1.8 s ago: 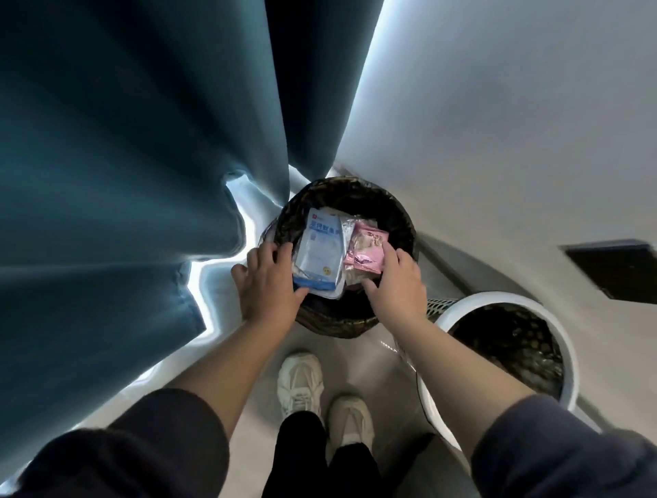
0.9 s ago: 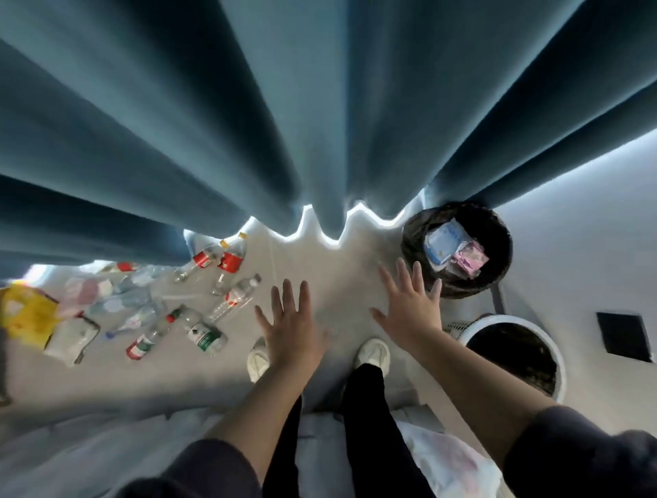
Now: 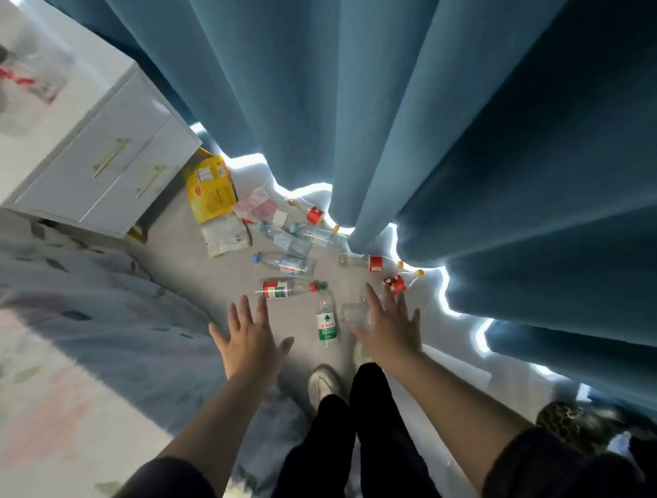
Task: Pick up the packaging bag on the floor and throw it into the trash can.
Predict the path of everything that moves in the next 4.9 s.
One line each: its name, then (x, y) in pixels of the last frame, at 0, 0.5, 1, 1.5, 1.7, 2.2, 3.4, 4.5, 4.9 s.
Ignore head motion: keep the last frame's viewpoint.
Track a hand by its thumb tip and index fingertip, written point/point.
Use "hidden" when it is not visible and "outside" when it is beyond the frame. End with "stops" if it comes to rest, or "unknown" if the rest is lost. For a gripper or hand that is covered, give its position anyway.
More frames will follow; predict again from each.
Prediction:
white pouch with barcode: (226, 235) (226, 235) (226, 235) (230, 236) (223, 236) (217, 234) (366, 286) outside outside
clear plastic bag: hidden hidden (218, 224) (219, 226) (213, 225) (204, 219) (312, 253) outside outside
small white paper piece: (279, 218) (279, 218) (279, 218) (277, 219) (266, 215) (239, 226) (389, 262) outside outside
left hand: (291, 330)/(257, 289) (214, 247)/(189, 222) (222, 239)/(200, 227) (209, 233)/(203, 233) (199, 233)/(199, 238) (187, 233)/(188, 233) (293, 275)/(299, 279) outside outside
right hand: (352, 319)/(368, 279) (272, 235)/(280, 209) (274, 216)/(275, 204) (279, 217)/(280, 214) (265, 214)/(267, 211) (229, 222)/(239, 218) (379, 266)/(389, 248) outside outside

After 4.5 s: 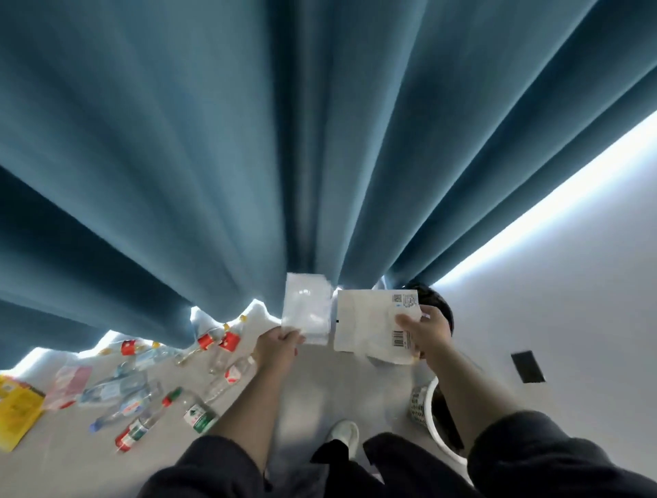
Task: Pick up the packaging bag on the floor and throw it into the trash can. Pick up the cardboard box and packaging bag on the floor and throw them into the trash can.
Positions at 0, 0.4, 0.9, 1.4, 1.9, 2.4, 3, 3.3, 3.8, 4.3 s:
white pouch with barcode: (376, 324) (445, 336) (436, 332) (413, 318) stops
clear plastic bag: (307, 307) (384, 299) (406, 295) (398, 292) (426, 321) (423, 322) (423, 322) (423, 322) (423, 322) hidden
small white paper piece: (407, 312) (474, 334) (459, 340) (425, 322) (431, 317) (431, 317) (431, 317) (431, 317) (431, 317) hidden
left hand: (297, 334)/(302, 339) (370, 319)/(374, 321) (395, 301)/(390, 304) (390, 301)/(392, 302) (413, 316)/(409, 303) (408, 328)/(414, 311) (418, 325)/(423, 304) (421, 332)/(420, 305) (339, 358)/(318, 331) (180, 406)/(149, 387)
right hand: (398, 318)/(412, 310) (474, 333)/(488, 331) (460, 327)/(468, 330) (428, 317)/(442, 317) (434, 331)/(441, 317) (415, 332)/(424, 317) (425, 334)/(441, 316) (433, 333)/(448, 313) (350, 352)/(351, 322) (217, 387)/(211, 354)

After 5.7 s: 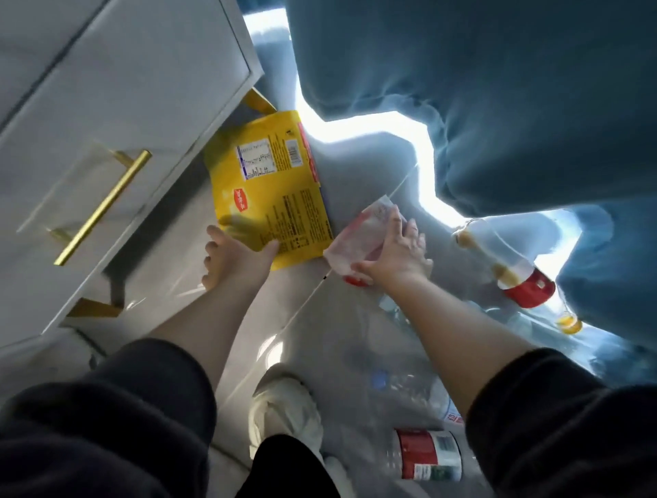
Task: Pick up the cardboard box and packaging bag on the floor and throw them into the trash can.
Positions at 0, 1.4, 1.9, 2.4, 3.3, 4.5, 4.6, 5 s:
large yellow packaging bag: (269, 190) hidden hidden hidden hidden outside outside outside
translucent pink and red bag: (364, 239) outside hidden hidden outside outside stops

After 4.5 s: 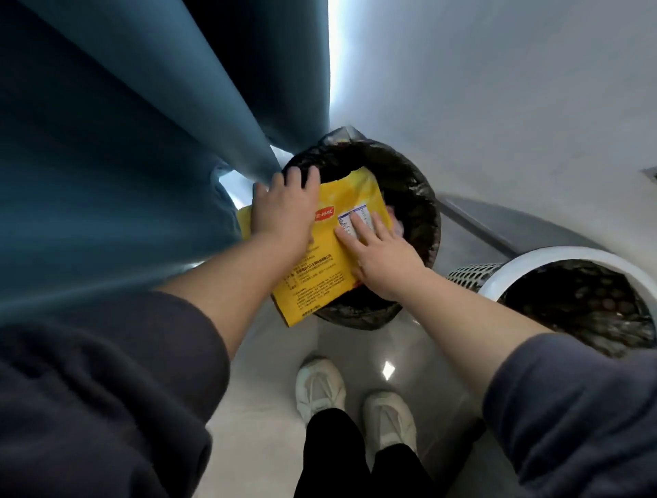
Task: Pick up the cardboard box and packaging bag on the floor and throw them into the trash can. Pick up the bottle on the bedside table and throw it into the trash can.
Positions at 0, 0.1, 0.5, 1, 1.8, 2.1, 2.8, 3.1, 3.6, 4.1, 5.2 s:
large yellow packaging bag: (320, 242) (321, 246) (322, 243) (333, 237) stops
left hand: (313, 236)/(307, 168) (329, 248)/(341, 187) (325, 248)/(320, 194) (327, 276)/(295, 184) unknown
right hand: (349, 259)/(337, 220) (345, 261)/(335, 225) (346, 269)/(342, 228) (381, 280)/(376, 202) unknown

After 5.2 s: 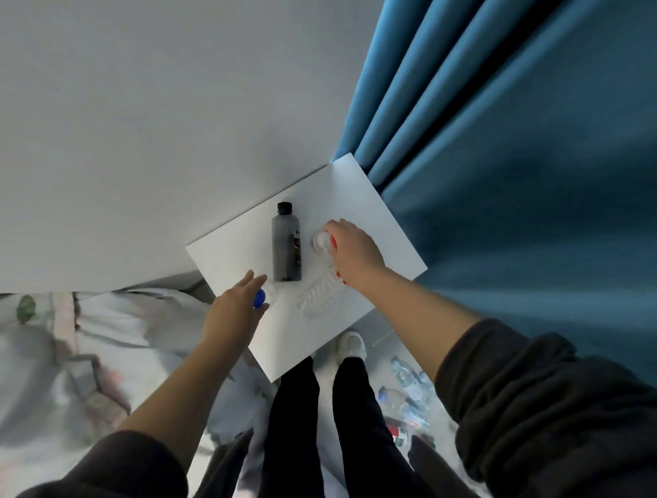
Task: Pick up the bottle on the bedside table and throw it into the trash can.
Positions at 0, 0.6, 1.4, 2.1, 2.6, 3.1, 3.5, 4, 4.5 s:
blue-capped water bottle: (263, 295) (449, 361) outside outside outside outside outside hidden hidden
red-capped water bottle: (324, 242) (530, 386) outside outside outside outside outside outside outside
left hand: (266, 302)/(263, 274) (460, 396)/(476, 344) outside outside outside outside outside outside outside
right hand: (341, 241)/(330, 235) (561, 431)/(560, 387) outside outside outside outside outside outside outside

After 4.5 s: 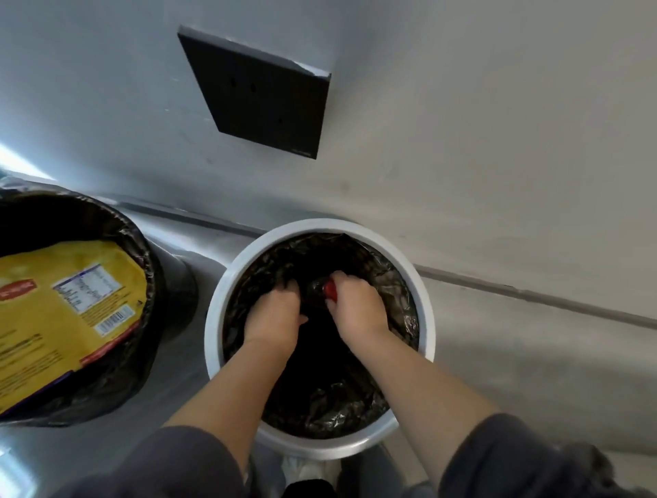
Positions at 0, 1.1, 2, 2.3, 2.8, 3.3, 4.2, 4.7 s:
left hand: (303, 313)/(295, 284) outside/(203, 322) unknown
right hand: (329, 299)/(331, 279) (351, 436)/(362, 277) unknown

